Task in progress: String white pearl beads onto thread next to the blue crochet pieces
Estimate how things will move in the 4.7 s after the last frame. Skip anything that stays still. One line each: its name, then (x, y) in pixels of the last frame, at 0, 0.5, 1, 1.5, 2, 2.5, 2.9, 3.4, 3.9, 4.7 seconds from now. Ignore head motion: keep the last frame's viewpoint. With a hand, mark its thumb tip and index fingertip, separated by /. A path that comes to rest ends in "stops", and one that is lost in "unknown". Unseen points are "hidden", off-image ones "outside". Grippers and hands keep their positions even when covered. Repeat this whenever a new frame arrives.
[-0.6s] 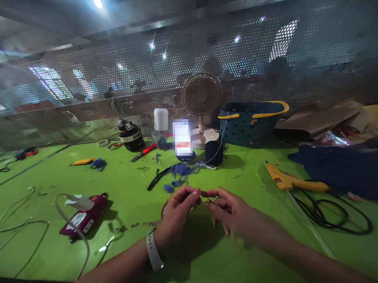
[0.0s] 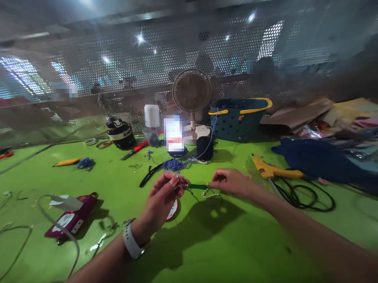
white pearl strand on thread: (210, 195) (210, 196) (206, 194) (198, 194) (198, 189) (201, 188) (206, 185) (207, 179) (213, 179) hidden
green crochet hook: (199, 186) (200, 187) (199, 179) (196, 177) (196, 177) (199, 177) (198, 177) (199, 174) (208, 167) (207, 166)
thin beading needle: (179, 181) (177, 189) (160, 185) (175, 179) (171, 171) (162, 177) (135, 198) (170, 205) (193, 209) (201, 185)
left hand: (177, 180)/(177, 181) (175, 186)/(176, 189) (162, 183)/(162, 188) (175, 178)/(175, 184) (170, 170)/(172, 175) (164, 178)/(165, 184) (139, 196)/(142, 210) unknown
right hand: (210, 181)/(213, 183) (212, 186)/(213, 186) (215, 181)/(214, 183) (208, 197)/(193, 188) (205, 185)/(203, 185) (210, 178)/(209, 178) (210, 176)/(209, 178) (212, 175)/(210, 179) (220, 168)/(216, 170) (203, 184)/(197, 186)

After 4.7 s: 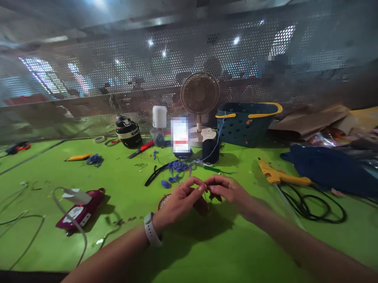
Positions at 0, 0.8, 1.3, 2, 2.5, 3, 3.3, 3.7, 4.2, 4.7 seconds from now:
thin beading needle: (206, 187) (203, 189) (226, 172) (202, 198) (201, 201) (204, 190) (202, 193) (201, 194) (201, 195) (201, 192)
left hand: (205, 185)/(206, 189) (212, 198)/(205, 191) (209, 206)/(213, 206) (174, 200)/(177, 198) (171, 205)/(172, 206) (195, 178)/(192, 184) (196, 182)/(197, 186) (196, 185)/(197, 190) (197, 187)/(196, 192) (199, 189)/(197, 190)
right hand: (208, 187)/(203, 188) (203, 189)/(205, 193) (228, 174)/(229, 186) (204, 198)/(209, 207) (201, 202)/(209, 210) (205, 194)/(208, 199) (203, 199)/(205, 203) (203, 198)/(205, 202) (202, 200)/(205, 204) (202, 194)/(199, 195)

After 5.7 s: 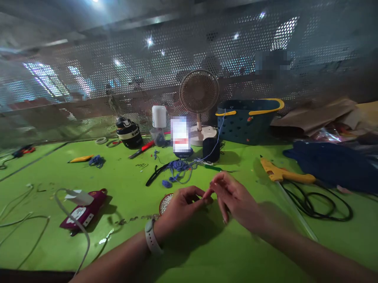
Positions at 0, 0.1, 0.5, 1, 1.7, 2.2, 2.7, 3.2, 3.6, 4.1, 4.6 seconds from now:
white pearl strand on thread: (215, 176) (215, 177) (214, 177) (209, 183) (210, 185) (210, 184) (210, 184) stops
thin beading needle: (211, 185) (214, 180) (247, 149) (252, 166) (240, 173) (230, 181) (213, 174) (202, 192) stops
left hand: (211, 200)/(210, 202) (211, 202)/(209, 202) (198, 195)/(201, 195) (183, 194)/(187, 187) (173, 207)/(172, 209) (174, 204)/(174, 204) (181, 195)/(179, 197) (195, 178)/(197, 181) (197, 183)/(199, 186) (194, 181)/(194, 189) (196, 184)/(195, 190)
right hand: (209, 184)/(209, 191) (213, 178)/(215, 188) (253, 153)/(249, 155) (253, 176)/(254, 183) (237, 178)/(239, 185) (231, 181)/(232, 188) (222, 179)/(216, 179) (201, 201)/(201, 205) stops

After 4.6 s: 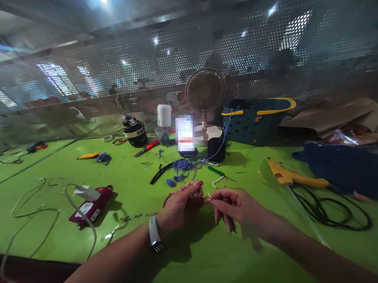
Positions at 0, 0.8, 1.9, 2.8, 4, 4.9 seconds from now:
thin beading needle: (208, 195) (210, 193) (260, 157) (276, 167) (219, 183) (207, 188)
left hand: (201, 184)/(200, 190) (209, 193)/(208, 195) (212, 208)/(216, 209) (193, 199)/(197, 195) (194, 173)/(193, 179) (200, 180)/(201, 182)
right hand: (208, 202)/(207, 208) (208, 198)/(207, 191) (258, 160)/(255, 168) (274, 169)/(272, 183) (221, 184)/(212, 180) (211, 193)/(210, 199)

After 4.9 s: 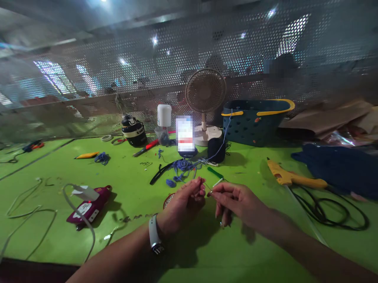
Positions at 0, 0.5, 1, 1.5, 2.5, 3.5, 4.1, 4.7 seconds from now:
thin beading needle: (208, 189) (236, 163) (237, 163) (233, 161) (233, 161) (207, 185) stops
left hand: (200, 180)/(202, 182) (213, 187)/(214, 188) (223, 181)/(227, 180) (225, 178)/(224, 182) (218, 162)/(217, 167) (202, 177)/(203, 183) stops
right hand: (211, 193)/(210, 199) (241, 167)/(237, 170) (241, 167)/(237, 171) (239, 168)/(235, 173) (237, 168)/(234, 172) (211, 192)/(211, 198) stops

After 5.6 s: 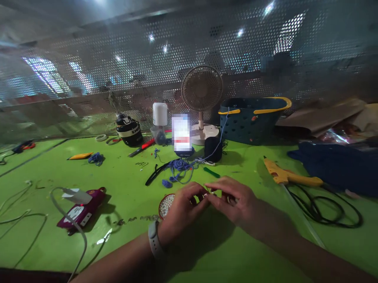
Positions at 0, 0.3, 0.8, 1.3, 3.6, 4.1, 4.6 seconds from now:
white pearl strand on thread: hidden hidden (219, 188) (232, 196) hidden hidden hidden
thin beading needle: (206, 193) (215, 186) (251, 168) (249, 182) hidden hidden hidden
left hand: (213, 198)/(213, 202) (215, 200)/(218, 201) (223, 208)/(221, 209) (222, 205)/(225, 206) unknown
right hand: (211, 197)/(204, 185) (216, 186)/(214, 190) (251, 174)/(245, 181) (249, 184)/(245, 193) unknown

